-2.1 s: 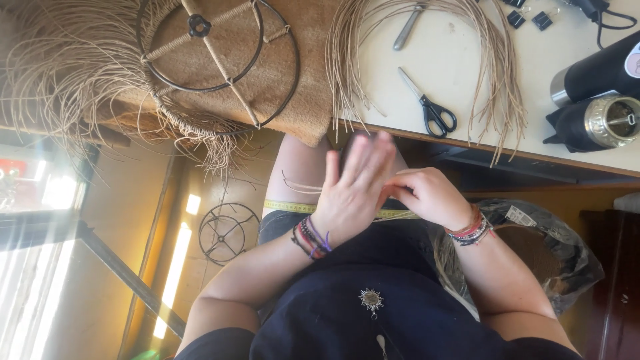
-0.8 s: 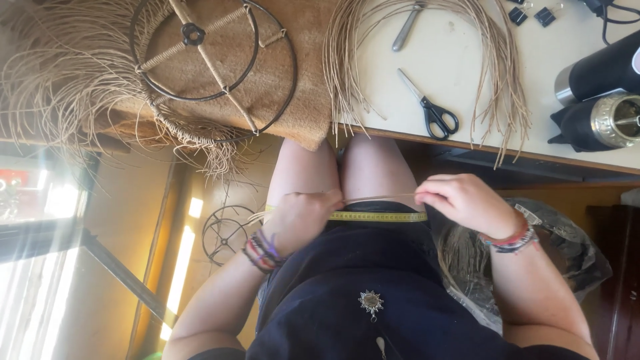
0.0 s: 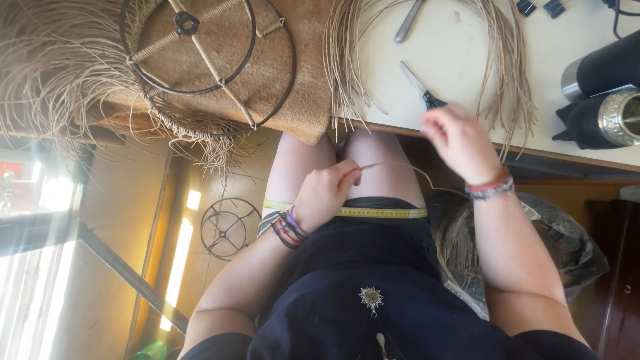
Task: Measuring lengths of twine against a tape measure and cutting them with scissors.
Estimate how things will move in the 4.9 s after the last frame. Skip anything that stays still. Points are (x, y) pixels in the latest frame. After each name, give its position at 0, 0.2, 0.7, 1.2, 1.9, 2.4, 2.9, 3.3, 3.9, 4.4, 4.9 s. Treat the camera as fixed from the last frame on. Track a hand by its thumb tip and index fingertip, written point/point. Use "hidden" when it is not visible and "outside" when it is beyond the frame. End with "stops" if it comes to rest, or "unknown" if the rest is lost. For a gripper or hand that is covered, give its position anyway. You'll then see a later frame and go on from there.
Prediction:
black-handled scissors: (429, 98) (429, 99) (409, 167) (368, 195) (432, 103) (418, 101) stops
small bunch of twine strands: (325, 185) (316, 186) (306, 186) (318, 199) (322, 197) (320, 195) (330, 188) (335, 189) (347, 194) (347, 196) (351, 183)
left hand: (359, 176)/(354, 183) (347, 169)/(343, 179) (326, 169)/(329, 189) (346, 182)/(342, 210) (350, 187)/(355, 201) (338, 186)/(347, 202) (344, 165)/(362, 161) (344, 168)/(360, 176) (368, 181)/(376, 198) (369, 181)/(376, 188) (345, 156)/(356, 156)
right hand: (424, 134)/(423, 124) (438, 125)/(444, 97) (413, 187)/(406, 163) (371, 233)/(362, 205) (431, 125)/(443, 103) (380, 173)/(371, 188) (358, 180)/(346, 196) (360, 181)/(349, 198) (369, 175)/(363, 155) (370, 171)/(365, 157) (360, 179)/(344, 194)

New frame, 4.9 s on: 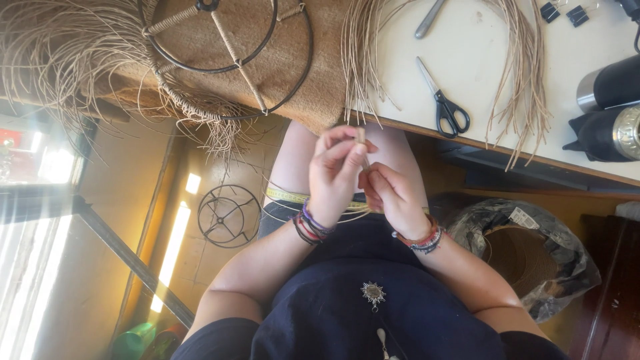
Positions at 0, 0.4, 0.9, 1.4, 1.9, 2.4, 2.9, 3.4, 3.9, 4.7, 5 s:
black-handled scissors: (441, 99) (441, 99) (441, 99) (441, 99) (441, 99) (441, 99) (441, 99) (441, 99) (441, 114) (389, 186) (389, 186)
small bunch of twine strands: (366, 175) (388, 173) (379, 183) (370, 184) (361, 190) (374, 191) (350, 181) (338, 184) (321, 178) (329, 191) (330, 190)
left hand: (364, 147)/(375, 148) (320, 136)/(283, 100) (355, 186)/(359, 186) (290, 186)/(300, 171) (350, 191)/(352, 188) (390, 216)/(388, 162) (325, 184)/(325, 182) (376, 170)/(369, 179) (352, 159)/(351, 171) (366, 175)/(364, 193) (370, 181)/(371, 195)
right hand: (375, 172)/(357, 186) (404, 179)/(399, 190) (409, 183)/(397, 177) (436, 186)/(442, 193) (437, 183)/(419, 172) (392, 189)/(378, 181) (439, 170)/(421, 166) (417, 136)/(413, 130) (445, 144)/(458, 112) (380, 221)/(378, 194) (382, 213)/(381, 200)

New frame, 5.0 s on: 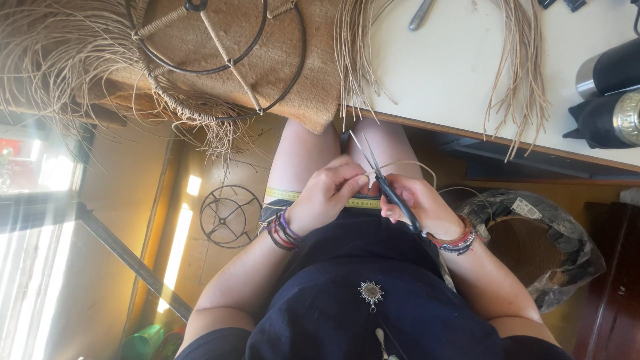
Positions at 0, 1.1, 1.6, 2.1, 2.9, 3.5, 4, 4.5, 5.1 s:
black-handled scissors: (384, 184) (442, 93) (442, 93) (442, 93) (442, 93) (442, 93) (442, 93) (442, 93) (442, 116)
small bunch of twine strands: (325, 190) (328, 181) (341, 176) (361, 170) (364, 199) (364, 184) (347, 183) (347, 184) (320, 174)
left hand: (365, 179)/(366, 194) (355, 160)/(362, 180) (353, 149)/(372, 153) (354, 143)/(368, 157) (310, 171)/(234, 164) (308, 184)/(311, 180) (295, 184)/(287, 158) (383, 175)/(377, 175) (351, 158)/(345, 162)
right hand: (379, 212)/(377, 198) (400, 169)/(392, 175) (365, 180)/(360, 183) (375, 169)/(360, 185) (415, 204)/(395, 190) (444, 199)/(448, 198) (444, 190)/(444, 191) (418, 141)/(412, 136) (451, 141)/(455, 116)

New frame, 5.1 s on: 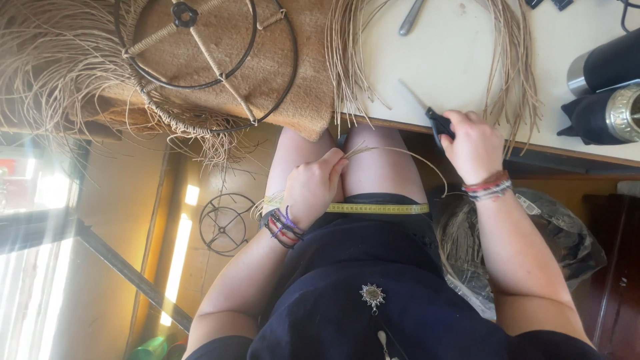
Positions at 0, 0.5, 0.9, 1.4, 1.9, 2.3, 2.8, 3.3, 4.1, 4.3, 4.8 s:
black-handled scissors: (433, 117) (403, 190) (397, 187) (398, 182) (438, 90) (432, 88) stops
small bunch of twine strands: (315, 180) (317, 187) (326, 193) (330, 198) (336, 196) (317, 174) (341, 178) (348, 167) (353, 188) (364, 208) (342, 177)
left hand: (345, 162)/(339, 167) (350, 169)/(346, 178) (362, 184)/(355, 194) (362, 193)/(363, 209) (360, 190)/(361, 209) (335, 152)/(351, 165) (355, 155)/(375, 158) (325, 135)/(348, 150) (303, 162)/(247, 143) (397, 209)/(398, 168) (272, 177)/(268, 181)
right hand: (444, 140)/(446, 116) (399, 219)/(392, 199) (387, 208)/(383, 189) (401, 208)/(397, 206) (444, 108)/(449, 91) (389, 177)/(384, 183) (361, 171)/(357, 173) (360, 170)/(350, 184) (420, 201)/(404, 191) (403, 203)/(395, 197) (444, 186)/(449, 186)

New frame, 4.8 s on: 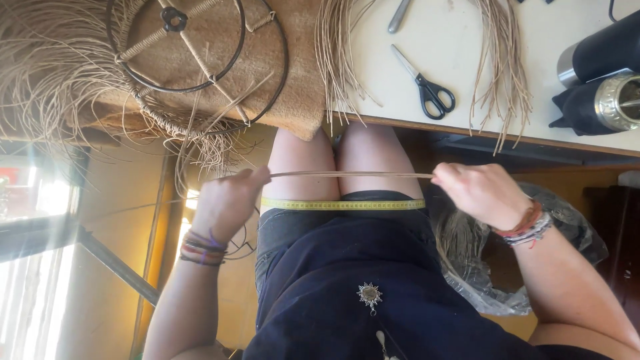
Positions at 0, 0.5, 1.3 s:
black-handled scissors: (423, 83) (423, 83) (423, 100)
small bunch of twine strands: (335, 174) (334, 201) (313, 176)
left hand: (265, 176)/(262, 181) (391, 216)/(374, 146) (341, 153)/(338, 167)
right hand: (437, 179)/(442, 179) (393, 192)/(393, 186) (434, 127)/(439, 98)

